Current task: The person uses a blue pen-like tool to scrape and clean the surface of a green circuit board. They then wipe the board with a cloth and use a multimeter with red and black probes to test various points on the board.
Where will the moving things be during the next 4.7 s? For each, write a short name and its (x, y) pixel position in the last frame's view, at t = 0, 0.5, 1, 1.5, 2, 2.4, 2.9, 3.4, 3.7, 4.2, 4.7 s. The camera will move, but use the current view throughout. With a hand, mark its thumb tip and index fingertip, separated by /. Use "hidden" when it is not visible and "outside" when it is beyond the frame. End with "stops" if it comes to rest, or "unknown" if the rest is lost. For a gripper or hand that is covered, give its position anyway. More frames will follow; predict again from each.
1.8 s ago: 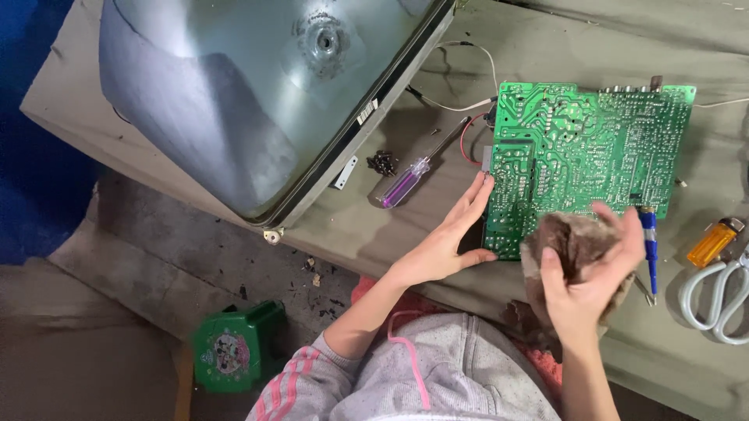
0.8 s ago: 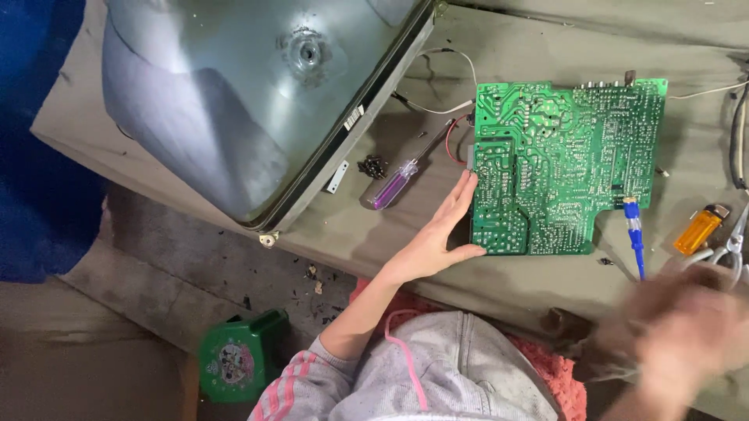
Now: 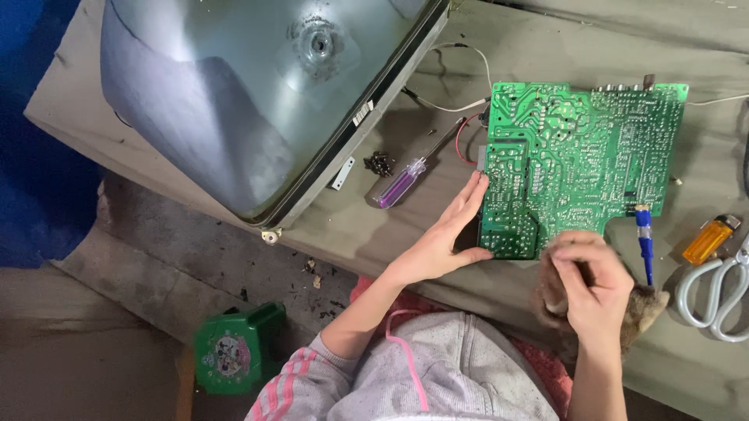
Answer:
brown cloth: (597, 298) (595, 307) (599, 310) (605, 312) (590, 306) (582, 295) (579, 293) (582, 295) (579, 286) stops
right hand: (559, 255)/(560, 255) (544, 269)/(543, 257) (562, 278)/(556, 297) (565, 274)/(538, 273) (525, 253)/(533, 246) (531, 240)/(539, 226) (506, 220)/(513, 210) (526, 221)/(529, 212) (514, 219)/(508, 212) (513, 221)/(518, 214) (516, 221)/(526, 214)

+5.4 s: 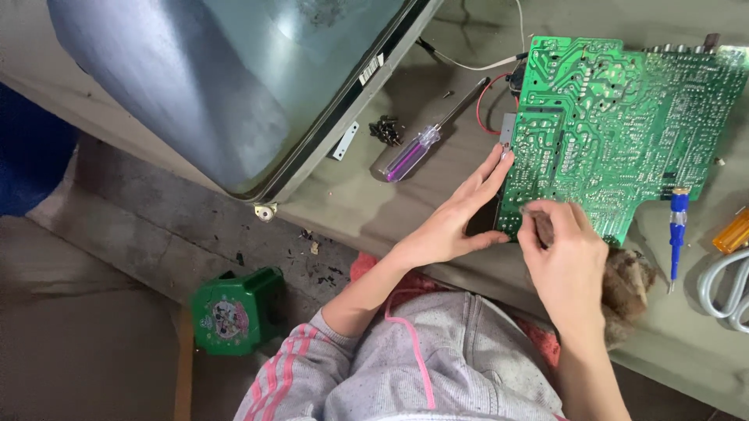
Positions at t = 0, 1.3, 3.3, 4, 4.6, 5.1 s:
brown cloth: (618, 287) (619, 282) outside outside stops
green circuit board: (617, 130) (618, 131) (627, 149) (626, 144) (623, 141) (639, 145)
blue pen-like tester screwdriver: (678, 230) (678, 230) (678, 230) (739, 269) (579, 251) (553, 258)
left hand: (511, 239)/(511, 154) (505, 239)/(510, 157) (512, 237)/(536, 205) (508, 235)/(529, 207) (510, 238)/(525, 202) (550, 182)/(514, 126)
right hand: (530, 217)/(534, 205) (534, 196)/(531, 188) outside (703, 253)/(723, 262) (570, 223)/(569, 216) (557, 226)/(556, 221)

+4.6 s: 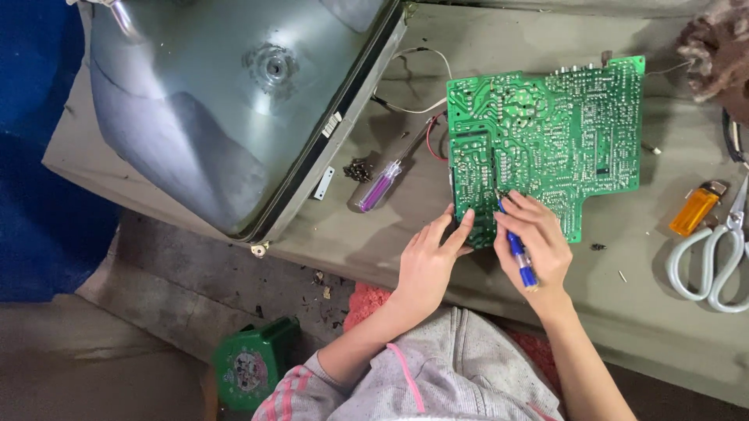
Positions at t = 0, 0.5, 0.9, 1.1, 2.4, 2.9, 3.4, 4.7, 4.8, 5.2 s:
green circuit board: (543, 150) (543, 150) (544, 148) (546, 151) (533, 145) (542, 160) (541, 168) (534, 144) stops
blue pen-like tester screwdriver: (516, 246) (498, 256) (665, 230) (706, 222) outside (640, 238) (656, 254) (678, 181) (724, 145) outside
yellow and white digital timer: outside outside outside outside outside (628, 229) (640, 239) (660, 169) (699, 127) outside
grey-handled scissors: (717, 255) (717, 255) (717, 255) (717, 255) (717, 255) (717, 255) (717, 255) (717, 255) (717, 255) (742, 200)
left hand: (471, 247)/(471, 212) (475, 190)/(438, 151) (475, 186)/(449, 150) (468, 185)/(447, 151) (434, 168)/(433, 193) (438, 166)/(434, 194) (450, 167)/(454, 187) (436, 173)/(434, 197) stops
right hand: (500, 221)/(495, 215) (490, 226)/(489, 222) (665, 208)/(685, 173) (707, 188)/(692, 177) outside (605, 226)/(661, 187) (626, 255)/(664, 202) (626, 194)/(677, 164) (662, 154)/(731, 129) (725, 215)/outside

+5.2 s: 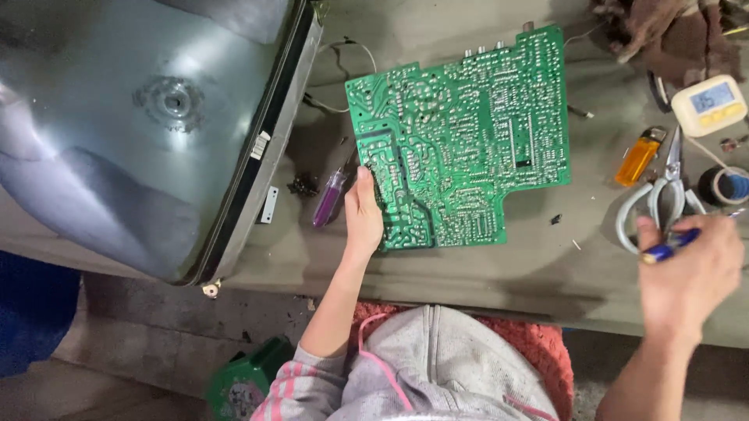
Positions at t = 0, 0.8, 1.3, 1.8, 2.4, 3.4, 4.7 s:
green circuit board: (461, 143) (471, 154) (471, 157) (468, 151) (453, 137) (454, 129) (435, 122)
blue pen-like tester screwdriver: (672, 246) (591, 244) (607, 230) (568, 222) (430, 216) (403, 210) (444, 171)
grey-handled scissors: (664, 206) (558, 220) (567, 201) stops
left hand: (361, 172)/(364, 197) (376, 173)/(394, 165) (377, 172)/(380, 148) (372, 171)/(377, 150) (359, 161)/(366, 138) (367, 162)/(370, 140) (354, 161)/(360, 137)
right hand: (646, 220)/(684, 228) (574, 238)/(593, 235) (587, 223)/(595, 218) (555, 205)/(548, 198) (409, 181)/(416, 190) (390, 178)/(393, 188) (403, 149)/(416, 168)

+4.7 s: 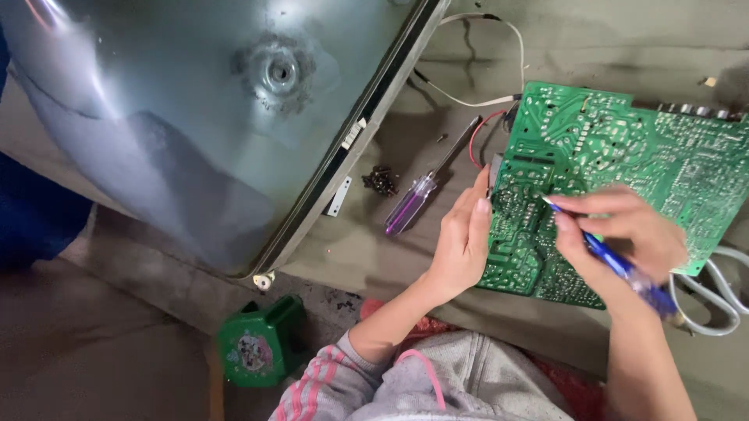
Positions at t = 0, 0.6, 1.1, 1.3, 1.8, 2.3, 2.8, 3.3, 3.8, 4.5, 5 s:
green circuit board: (614, 189) (614, 184) (595, 177) (590, 172) (579, 161) (580, 163) (584, 166) (640, 195) (639, 205) (620, 198) (613, 193)
blue pen-like tester screwdriver: (611, 260) (566, 262) (605, 219) (600, 174) (587, 183) (565, 244) (580, 284) (601, 337) (622, 359) (550, 286) (553, 278)
left hand: (483, 205)/(487, 167) (483, 200)/(487, 167) (479, 196)/(482, 164) (481, 195)/(483, 165) (479, 189)/(483, 159) (481, 192)/(483, 161) (482, 193)/(484, 162) (520, 222)/(514, 188) (528, 293)/(498, 235) (519, 294)/(493, 228) (514, 292)/(490, 228)
right hand: (555, 209)/(564, 237) (529, 220)/(545, 240) (533, 207)/(557, 215) (529, 201)/(562, 199) (519, 198)/(559, 203) (516, 210)/(525, 214) (547, 241)/(562, 250) (597, 294)/(604, 295) (589, 310)/(594, 313) (521, 235)/(528, 247) (525, 230)/(534, 243)

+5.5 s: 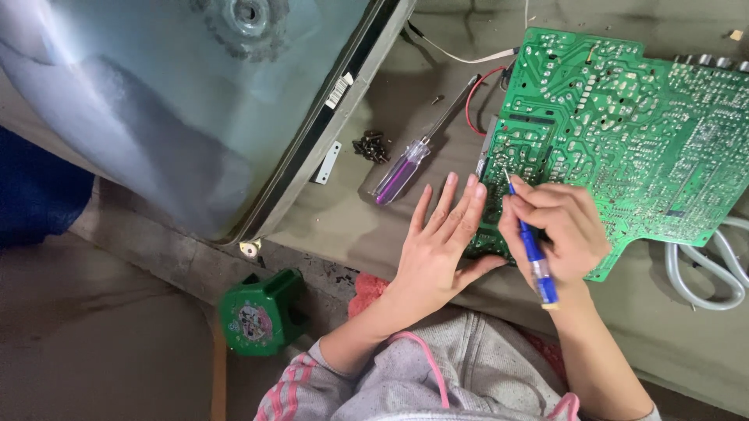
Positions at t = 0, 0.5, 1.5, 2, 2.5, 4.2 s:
green circuit board: (613, 150) (644, 167) (645, 217) (648, 220) (636, 195) (681, 231)
blue pen-like tester screwdriver: (530, 243) (561, 274) outside stops
left hand: (506, 259)/(482, 191) (512, 270)/(489, 198) (524, 279)/(499, 231) (527, 281)/(509, 229) (514, 262)/(496, 209) (545, 297)/(540, 251)
right hand: (507, 195)/(519, 213) (544, 225)/(553, 233) outside outside outside outside

